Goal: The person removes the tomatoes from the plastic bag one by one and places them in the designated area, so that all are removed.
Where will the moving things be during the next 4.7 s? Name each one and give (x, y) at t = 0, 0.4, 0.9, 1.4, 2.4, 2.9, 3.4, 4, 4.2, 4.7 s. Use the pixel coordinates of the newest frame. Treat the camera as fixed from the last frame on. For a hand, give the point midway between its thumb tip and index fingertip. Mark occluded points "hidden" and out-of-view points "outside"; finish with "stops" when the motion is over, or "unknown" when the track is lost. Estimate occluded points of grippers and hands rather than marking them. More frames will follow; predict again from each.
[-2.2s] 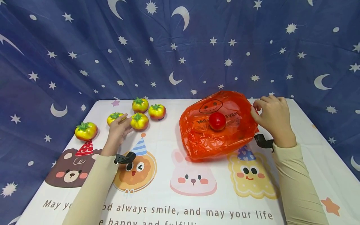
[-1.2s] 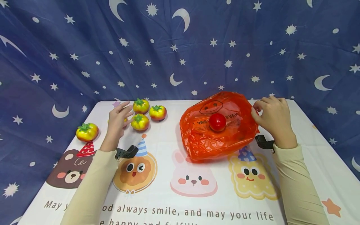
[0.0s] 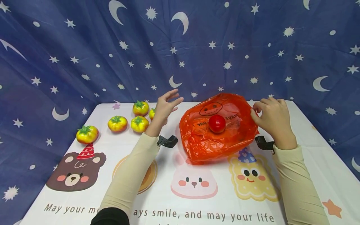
left hand: (180, 94) (196, 96) (209, 104) (214, 111) (215, 119) (214, 121) stops

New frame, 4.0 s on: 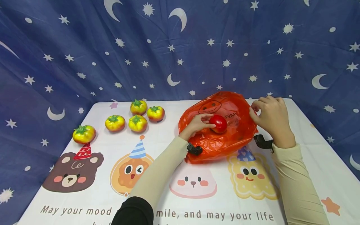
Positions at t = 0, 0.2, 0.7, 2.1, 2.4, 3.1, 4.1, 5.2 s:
red and yellow tomato: (218, 124) (218, 124) (218, 124) (215, 119) (212, 116) (203, 110) (175, 105) (132, 114)
left hand: (214, 120) (214, 121) (214, 121) (210, 115) (207, 112) (199, 107) (170, 103) (127, 112)

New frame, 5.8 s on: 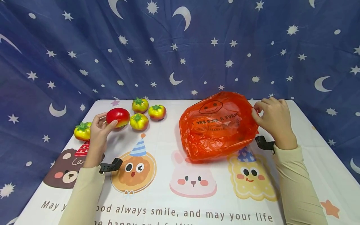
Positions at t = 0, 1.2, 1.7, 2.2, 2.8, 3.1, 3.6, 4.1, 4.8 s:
red and yellow tomato: (118, 118) (114, 125) (112, 126) (112, 129) (108, 136) (108, 137) (110, 136) stops
left hand: (113, 116) (110, 120) (110, 121) (110, 123) (108, 130) (108, 132) (110, 131) (111, 132) (113, 135)

